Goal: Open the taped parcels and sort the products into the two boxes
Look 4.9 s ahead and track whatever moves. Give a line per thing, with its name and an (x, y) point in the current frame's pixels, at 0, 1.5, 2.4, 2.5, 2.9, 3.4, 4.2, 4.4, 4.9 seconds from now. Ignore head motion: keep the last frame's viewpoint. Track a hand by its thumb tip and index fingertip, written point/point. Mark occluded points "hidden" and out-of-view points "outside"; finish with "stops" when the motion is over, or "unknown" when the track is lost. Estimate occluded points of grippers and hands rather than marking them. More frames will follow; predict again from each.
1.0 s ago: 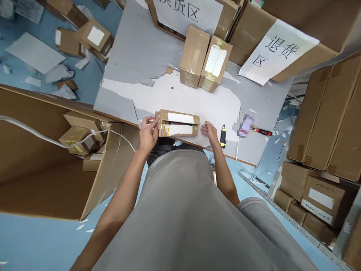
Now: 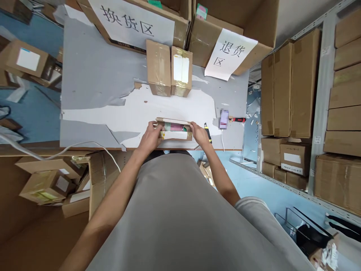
small taped cardboard parcel: (174, 129) (175, 135) (173, 134) (173, 134) (174, 131) (174, 130) (175, 129) (175, 127) (179, 137)
green and pink product box: (174, 128) (174, 128) (174, 128) (174, 128) (174, 128) (175, 128) (174, 129) (175, 128) (180, 115)
left hand: (161, 139)/(163, 132) (164, 137)/(154, 124) (155, 135)/(156, 129) (156, 135)/(156, 129) (158, 138)/(157, 124) (170, 132)/(175, 126) (167, 132)/(172, 125) (166, 130)/(171, 124) (174, 125)/(172, 109)
right hand: (191, 126)/(190, 124) (192, 136)/(201, 122) (185, 141)/(187, 130) (185, 142)/(188, 126) (185, 146)/(185, 121) (184, 145)/(185, 120) (181, 144)/(184, 120) (184, 138)/(185, 118) (196, 116)/(198, 93)

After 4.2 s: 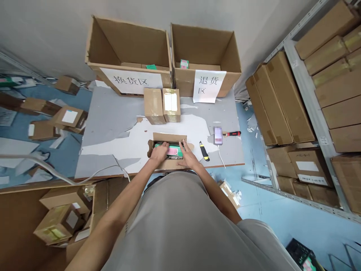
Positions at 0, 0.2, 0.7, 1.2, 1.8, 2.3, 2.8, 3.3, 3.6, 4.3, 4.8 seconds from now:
green and pink product box: (170, 151) (170, 149) (169, 136) (174, 127) (175, 131) (177, 129) (177, 130) (175, 129) (174, 127) (174, 129) (169, 132)
left hand: (163, 154)/(168, 147) (162, 153)/(167, 146) (164, 146)/(162, 133) (174, 136)/(168, 125) (161, 136)/(176, 131) (179, 143)/(170, 122) (162, 136)/(178, 136) (174, 143)/(172, 131) (176, 140)/(163, 123) (166, 135)/(164, 129) (173, 137)/(166, 130)
right hand: (177, 164)/(178, 141) (179, 157)/(178, 139) (180, 135)/(179, 116) (177, 114)/(182, 107) (179, 110)/(178, 106) (173, 113)/(180, 108) (182, 112)/(183, 110) (182, 118)/(185, 109) (168, 128)/(182, 110) (172, 136)/(177, 122) (174, 133)/(173, 122)

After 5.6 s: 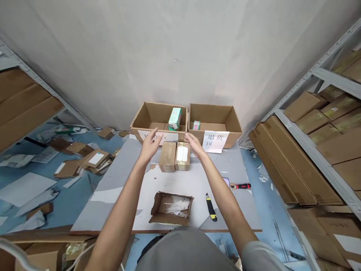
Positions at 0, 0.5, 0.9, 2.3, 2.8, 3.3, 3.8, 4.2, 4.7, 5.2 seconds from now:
small taped cardboard parcel: (171, 209) (173, 209) (177, 203) (180, 224) (211, 253) outside outside hidden hidden hidden
left hand: (164, 133)/(159, 129) (159, 197)/(162, 200) (163, 196)/(166, 196) unknown
right hand: (184, 133)/(184, 133) (193, 199)/(191, 199) (195, 197)/(193, 195) (204, 223)/(197, 225) (236, 264)/(226, 260) outside outside (215, 230)/(215, 230) (179, 195)/(180, 192) (172, 167)/(177, 162)

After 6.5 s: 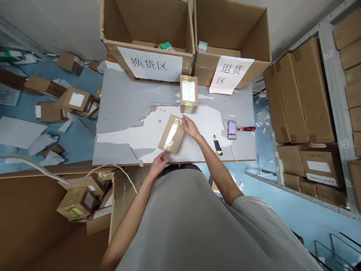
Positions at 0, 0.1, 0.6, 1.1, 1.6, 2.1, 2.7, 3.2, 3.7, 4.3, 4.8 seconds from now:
taped cardboard parcel with white labels: (173, 134) (174, 137) (179, 143) (179, 139) (179, 138) (181, 140) (181, 143) (192, 141) (191, 145) (173, 147) (178, 144)
left hand: (172, 157)/(169, 151) (171, 158)/(167, 151) (169, 156)/(165, 146) (164, 144)/(163, 143) (164, 150)/(163, 146) (164, 143)/(163, 141) (162, 141)/(162, 143) (183, 147)/(182, 141) (179, 146)/(176, 150) (156, 149)/(152, 149) (163, 146)/(161, 147)
right hand: (180, 121)/(179, 114) (186, 128)/(185, 121) (193, 151)/(195, 140) (194, 143)/(195, 138) (197, 147)/(195, 145) (198, 142)/(198, 141) (200, 143)/(199, 142) (208, 143)/(208, 143) (207, 143)/(207, 141) (171, 151)/(174, 147) (191, 146)/(193, 144)

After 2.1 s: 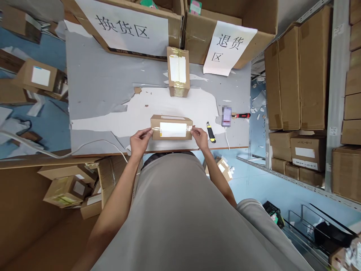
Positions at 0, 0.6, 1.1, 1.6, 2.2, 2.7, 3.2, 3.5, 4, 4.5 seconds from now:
taped cardboard parcel with white labels: (171, 127) (172, 131) (183, 129) (181, 133) (162, 135) (167, 132) (170, 132) (166, 125) stops
yellow-taped cardboard parcel with white label: (178, 71) (178, 71) (178, 71) (178, 71) (178, 71) (178, 71) (178, 71) (178, 71) (178, 71) (186, 72)
left hand: (151, 131)/(150, 129) (149, 128)/(150, 131) (172, 136)/(171, 130) (168, 134)/(165, 138) (143, 138)/(139, 137) (151, 134)/(149, 135) (152, 133)/(151, 131) (148, 127)/(147, 127) (167, 90)/(158, 82) (183, 86)/(178, 82)
right hand: (190, 130)/(190, 129) (192, 131)/(191, 130) (200, 132)/(200, 131) (199, 131)/(199, 129) (160, 140)/(163, 136) (182, 135)/(184, 132) (186, 134)/(188, 134) (183, 128)/(184, 127) unknown

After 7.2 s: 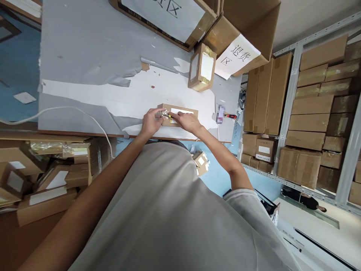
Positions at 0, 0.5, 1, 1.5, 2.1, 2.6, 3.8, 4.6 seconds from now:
yellow and black utility knife: (175, 116) (174, 116) (189, 117) (209, 119) (199, 120) (207, 124) (209, 131) (205, 130)
taped cardboard parcel with white labels: (178, 115) (178, 115) (177, 115) (174, 115) (170, 115) (181, 114) (202, 121) (203, 121)
left hand: (165, 118)/(165, 110) (164, 117)/(165, 109) (163, 117)/(161, 108) (161, 116)/(159, 108) (158, 113)/(154, 108) (165, 114)/(161, 107) (196, 119)/(191, 117) (197, 118)/(193, 118)
right hand: (176, 119)/(168, 113) (180, 117)/(169, 112) (190, 117)/(183, 116) (204, 120)/(197, 118) (194, 120)/(190, 119) (203, 118)/(198, 117) (204, 131)/(200, 125) (202, 132)/(200, 130)

